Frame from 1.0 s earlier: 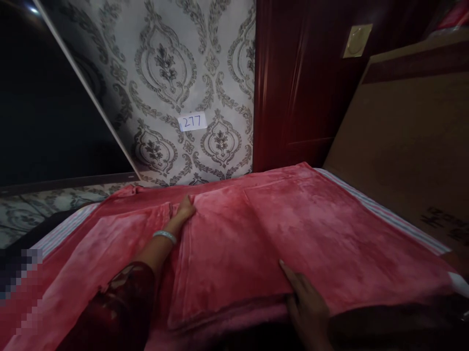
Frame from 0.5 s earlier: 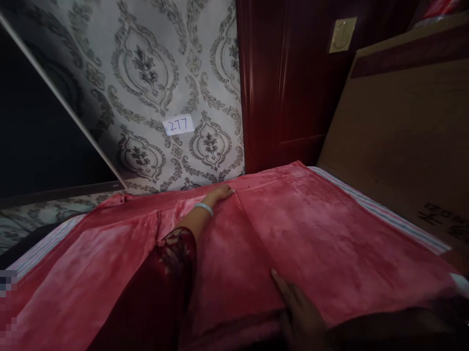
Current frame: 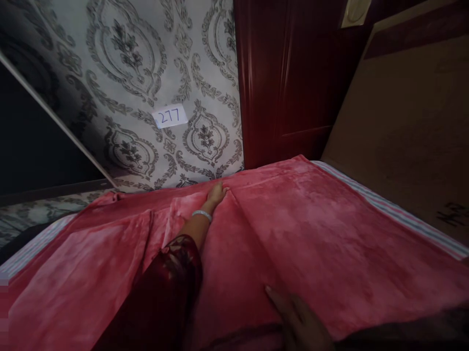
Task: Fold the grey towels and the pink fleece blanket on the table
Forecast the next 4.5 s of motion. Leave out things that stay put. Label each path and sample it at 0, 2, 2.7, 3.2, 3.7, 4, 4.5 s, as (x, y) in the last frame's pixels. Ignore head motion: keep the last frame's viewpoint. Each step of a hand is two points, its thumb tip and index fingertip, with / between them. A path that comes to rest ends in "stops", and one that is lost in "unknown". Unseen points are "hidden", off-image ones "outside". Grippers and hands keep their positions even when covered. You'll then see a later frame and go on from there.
pink fleece blanket: (224, 263) (198, 269) (198, 273) (202, 272) (207, 269) (208, 269) (197, 268)
left hand: (227, 187)/(225, 184) (178, 258)/(165, 232) (165, 274)/(170, 256) (183, 224)/(184, 208) (197, 217)/(184, 206) (197, 217)/(185, 205) (169, 263)/(190, 252)
right hand: (287, 316)/(268, 290) (290, 319)/(273, 288) (294, 315)/(276, 287) (207, 237)/(208, 214) (212, 213)/(219, 199) (211, 212)/(219, 199) (217, 259)/(214, 241)

